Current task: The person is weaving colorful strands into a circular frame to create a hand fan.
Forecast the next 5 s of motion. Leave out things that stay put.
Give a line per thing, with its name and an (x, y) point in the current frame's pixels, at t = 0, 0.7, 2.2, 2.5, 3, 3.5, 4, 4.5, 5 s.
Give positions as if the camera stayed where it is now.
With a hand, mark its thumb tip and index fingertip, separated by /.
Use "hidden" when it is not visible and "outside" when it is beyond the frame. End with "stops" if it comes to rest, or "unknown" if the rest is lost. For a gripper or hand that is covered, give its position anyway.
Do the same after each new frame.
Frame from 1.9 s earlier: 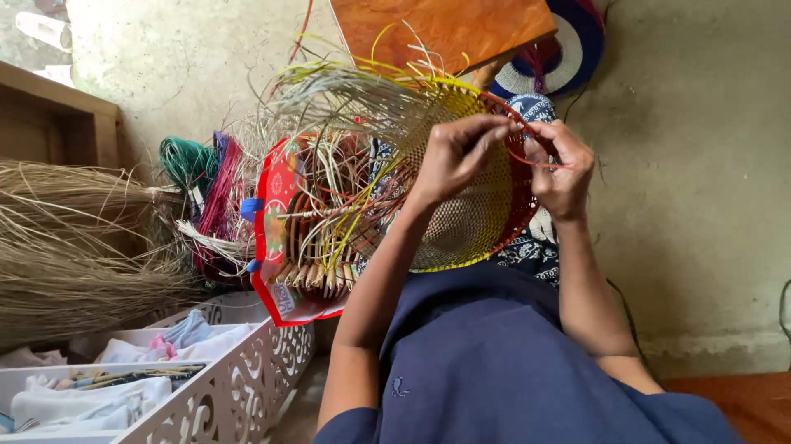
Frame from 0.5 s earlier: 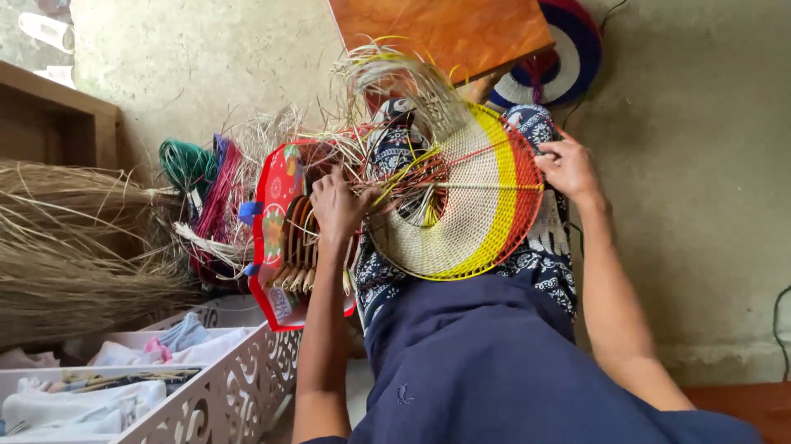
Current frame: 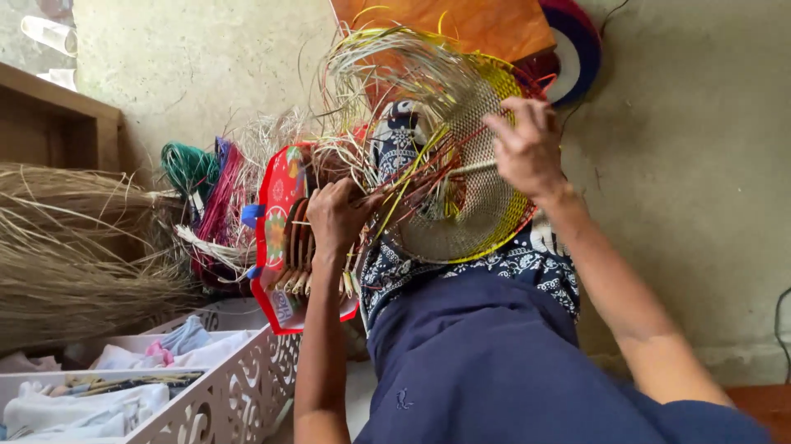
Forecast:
round woven fan with yellow and red bands: (457, 166) (461, 181) (458, 190) (446, 194) (446, 192) (445, 192) (454, 192) (449, 194) (440, 193)
left hand: (384, 197)/(357, 198) (357, 196)/(338, 185) (490, 159)/(498, 164) (490, 165)/(496, 160) (491, 165)/(496, 167) (492, 174)/(498, 175) (499, 162)/(500, 171) (496, 168)/(495, 178) (483, 170)/(483, 179)
right hand: (495, 133)/(487, 117) (524, 130)/(524, 115) (619, 79)/(629, 62) (577, 140)/(600, 84) (503, 160)/(503, 161) (638, 117)/(640, 116) (518, 150)/(517, 155) (535, 152)/(529, 156) (749, 144)/(742, 149)

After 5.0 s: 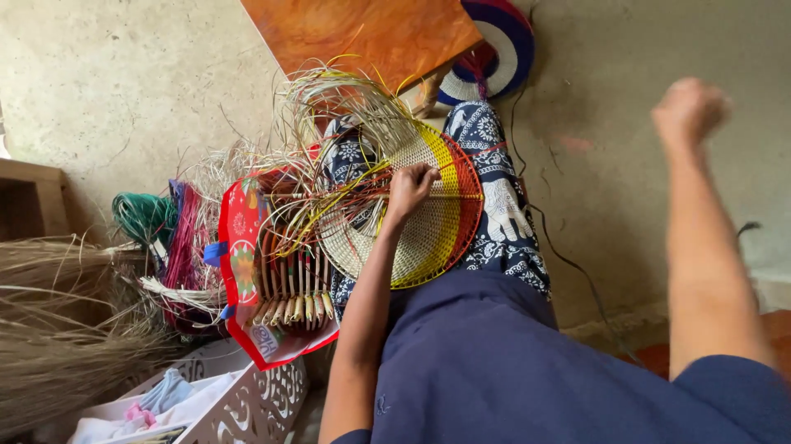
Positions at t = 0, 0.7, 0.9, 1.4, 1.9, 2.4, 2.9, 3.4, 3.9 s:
round woven fan with yellow and red bands: (399, 201) (404, 199) (404, 192) (362, 190) (357, 191) (368, 90) (361, 120) (354, 186) (351, 195)
left hand: (437, 171)/(439, 179) (327, 236)/(303, 235) (352, 218)/(328, 206) (305, 218)/(288, 210) (272, 229)/(280, 215) (268, 201)/(267, 164) (378, 194)/(371, 175) (358, 245)/(347, 236) (349, 256)/(351, 250)
right hand: (683, 101)/(677, 107) (490, 130)/(486, 119) (448, 135)/(448, 122) (381, 208)/(369, 196) (367, 238)/(357, 220) (415, 126)/(416, 135) (422, 176)/(413, 194) (360, 192)/(368, 173) (377, 136)/(385, 146)

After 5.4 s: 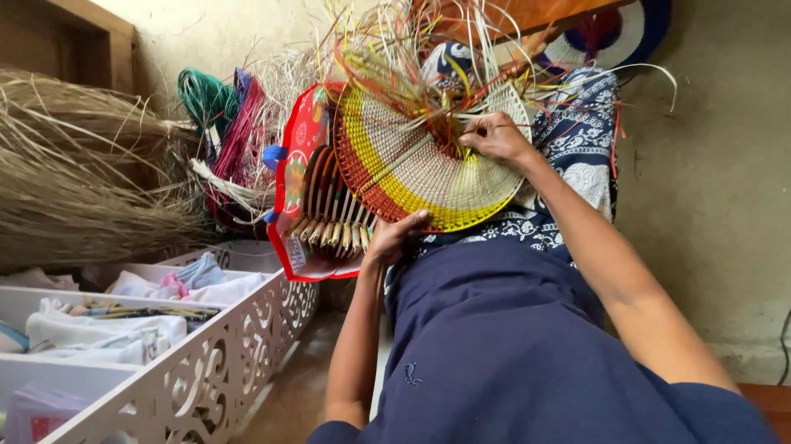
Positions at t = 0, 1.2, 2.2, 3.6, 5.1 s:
round woven fan with yellow and red bands: (433, 148) (393, 137) (398, 138) (395, 140) (314, 78)
left hand: (425, 216)/(413, 201) (409, 201)/(402, 202) (413, 201)/(404, 198) (415, 202)/(410, 202) (397, 120)/(401, 106)
right hand: (464, 146)/(466, 146) (441, 181)/(449, 149) (449, 154)/(460, 124) (432, 176)/(441, 149) (494, 103)/(480, 102)

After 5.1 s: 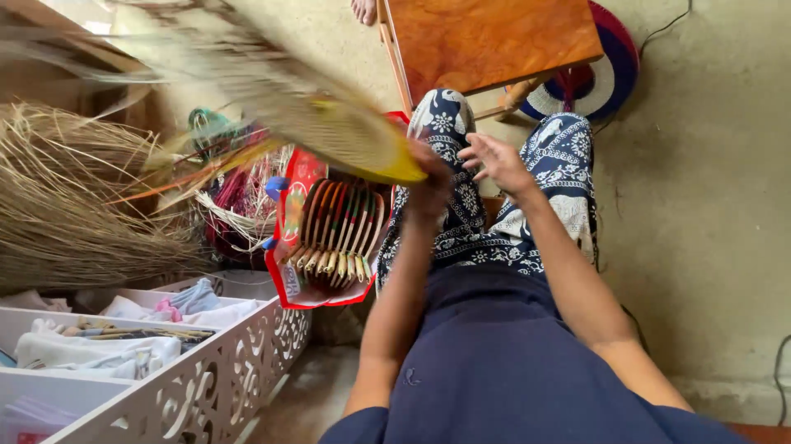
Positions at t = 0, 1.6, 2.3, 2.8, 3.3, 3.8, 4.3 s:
round woven fan with yellow and red bands: (315, 111) (482, 159) (496, 150) (504, 161) (497, 173) (507, 175) (509, 183)
left hand: (389, 148)/(392, 136) (340, 222)/(326, 225) (557, 302)/(582, 284) (492, 148)/(478, 149) (462, 171)/(457, 176) (471, 147)/(468, 156) (478, 163)/(481, 168)
right hand: (476, 135)/(465, 135) (569, 143)/(569, 130) (592, 133)/(591, 118) (598, 154)/(599, 139) (588, 161)/(590, 144) (597, 172)/(602, 155) (594, 191)/(602, 175)

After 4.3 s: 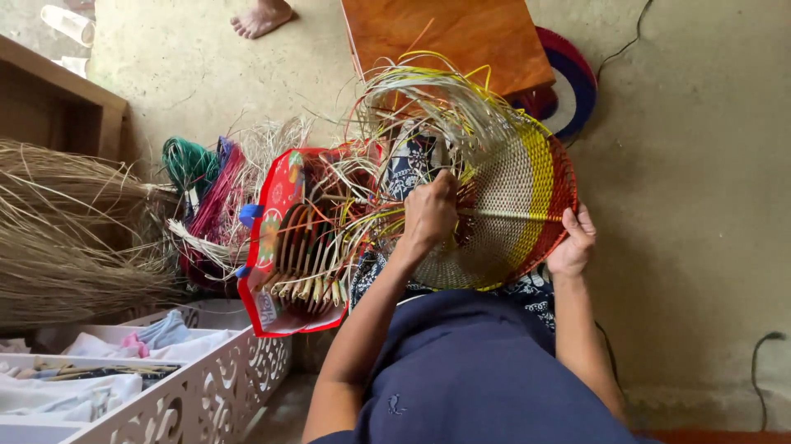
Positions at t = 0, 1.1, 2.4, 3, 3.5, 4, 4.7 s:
round woven fan with yellow and red bands: (484, 203) (479, 193) (475, 205) (456, 206) (451, 204) (448, 210) (446, 202)
left hand: (453, 185)/(456, 189) (474, 160)/(476, 161) (447, 193)/(441, 197) (454, 184)/(451, 190) (451, 164)/(446, 171) (452, 184)/(452, 185) (446, 175)/(444, 183)
right hand: (567, 209)/(573, 194) (578, 168)/(570, 159) (573, 197)/(569, 187) (548, 200)/(545, 192) (468, 162)/(461, 157) (457, 160)/(456, 158) (448, 131)/(448, 133)

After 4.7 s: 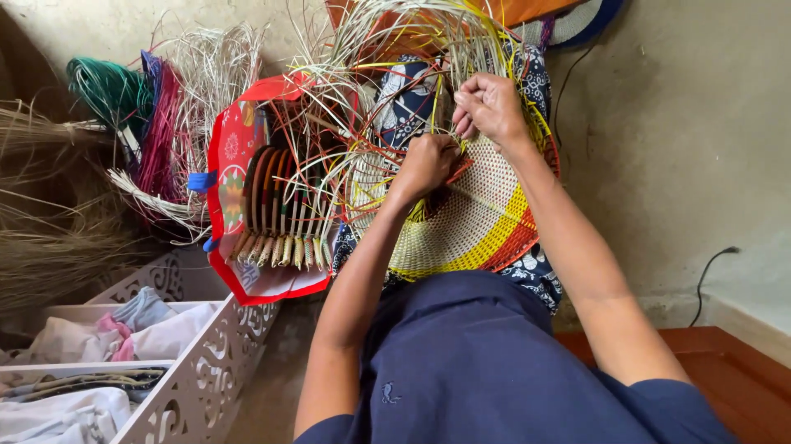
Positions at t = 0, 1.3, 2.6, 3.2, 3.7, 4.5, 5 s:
round woven fan with yellow and red bands: (452, 187) (446, 193) (459, 181) (497, 163) (478, 177) (473, 245) (492, 184)
left hand: (452, 153)/(449, 161) (455, 155)/(450, 160) (425, 165)/(422, 162) (321, 182)/(327, 187) (286, 225)/(279, 225) (281, 229)/(271, 209) (364, 202)/(366, 186)
right hand: (456, 96)/(456, 100) (462, 139)/(468, 134) (563, 152)/(562, 141) (631, 109)/(633, 86) (591, 175)/(649, 119) (535, 265)/(568, 213) (606, 155)/(621, 112)

